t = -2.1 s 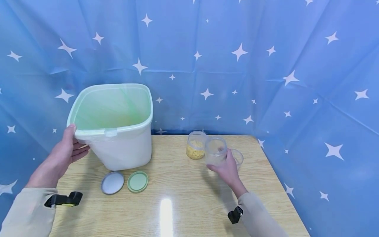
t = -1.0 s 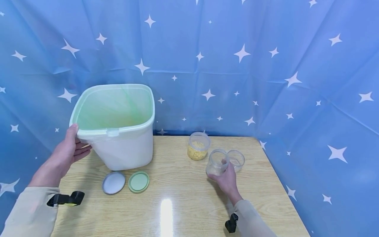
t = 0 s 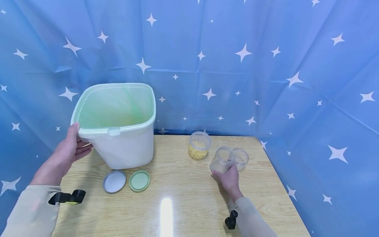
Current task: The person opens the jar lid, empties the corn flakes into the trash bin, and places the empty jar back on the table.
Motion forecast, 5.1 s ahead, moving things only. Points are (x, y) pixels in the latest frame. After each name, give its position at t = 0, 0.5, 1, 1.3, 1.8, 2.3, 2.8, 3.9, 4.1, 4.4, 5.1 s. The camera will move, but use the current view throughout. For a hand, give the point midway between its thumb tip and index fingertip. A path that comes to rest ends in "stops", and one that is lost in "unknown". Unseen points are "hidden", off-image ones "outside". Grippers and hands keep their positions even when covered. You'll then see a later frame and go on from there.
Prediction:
clear plastic corn flakes jar: (199, 147) (199, 147) (199, 147) (199, 147) (199, 147) (199, 146) (196, 146) (188, 155) (186, 157) (185, 162) (185, 168)
clear plastic jar lid: (200, 140) (200, 140) (200, 140) (200, 140) (200, 140) (200, 140) (196, 140) (189, 146) (187, 149) (183, 154) (183, 161)
right hand: (226, 166) (230, 179) (203, 176) (202, 162) (205, 154) (205, 150) (201, 150) (193, 157) (192, 159) (190, 164) (191, 170)

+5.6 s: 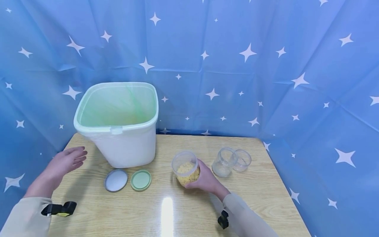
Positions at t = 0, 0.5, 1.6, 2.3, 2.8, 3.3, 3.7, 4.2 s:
clear plastic corn flakes jar: (187, 170) (185, 174) (183, 179) stops
clear plastic jar lid: (184, 163) (182, 167) (177, 173) (177, 175) (177, 174) (177, 170) (177, 171) (177, 175)
left hand: (88, 148) (111, 169) (182, 174) (185, 176) (186, 176) (186, 169) (185, 173) (183, 176)
right hand: (192, 172) (191, 175) (188, 180) stops

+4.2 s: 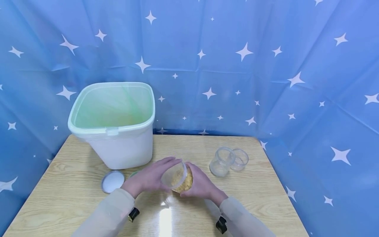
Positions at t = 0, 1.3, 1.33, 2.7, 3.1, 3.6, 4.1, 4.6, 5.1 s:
clear plastic jar lid: (174, 175) (174, 175) (174, 175) (174, 177) (175, 178) (174, 178) (174, 177) (173, 175) (166, 174)

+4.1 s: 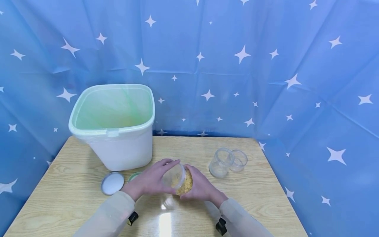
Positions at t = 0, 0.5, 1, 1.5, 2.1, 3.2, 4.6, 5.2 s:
clear plastic corn flakes jar: (181, 180) (181, 179) (182, 179) (183, 178) (185, 175) stops
clear plastic jar lid: (174, 177) (172, 176) (165, 174) (154, 177) (156, 186) (161, 186) stops
left hand: (183, 176) (181, 174) (176, 172) (163, 174) (163, 180) (165, 181) (150, 176) (119, 175)
right hand: (186, 181) (186, 181) (188, 182) (191, 180) (193, 177) stops

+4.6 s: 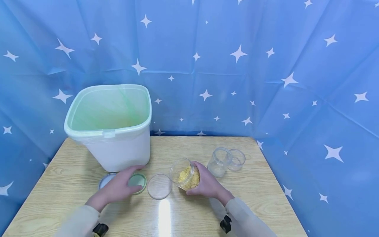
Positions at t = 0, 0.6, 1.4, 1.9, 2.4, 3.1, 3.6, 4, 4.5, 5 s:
clear plastic corn flakes jar: (185, 176) (184, 173) (176, 159) (177, 144) (176, 127) (172, 113) (167, 101) (165, 95) (158, 92) (155, 89)
left hand: (148, 176) (117, 177) (68, 135) (75, 131) (82, 133) (84, 135) unknown
right hand: (194, 177) (192, 175) (183, 161) (185, 147) (185, 130) (180, 116) (177, 103) (174, 97) (170, 90) (167, 85)

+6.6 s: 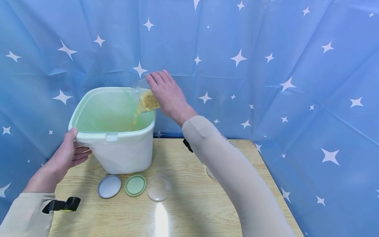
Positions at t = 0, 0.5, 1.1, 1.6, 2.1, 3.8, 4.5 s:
clear plastic corn flakes jar: (149, 95) (147, 95) (147, 96) (145, 97) (144, 97) (162, 89) (182, 109)
right hand: (161, 85) (160, 87) (159, 87) (158, 85) (155, 86) (175, 85) (189, 112)

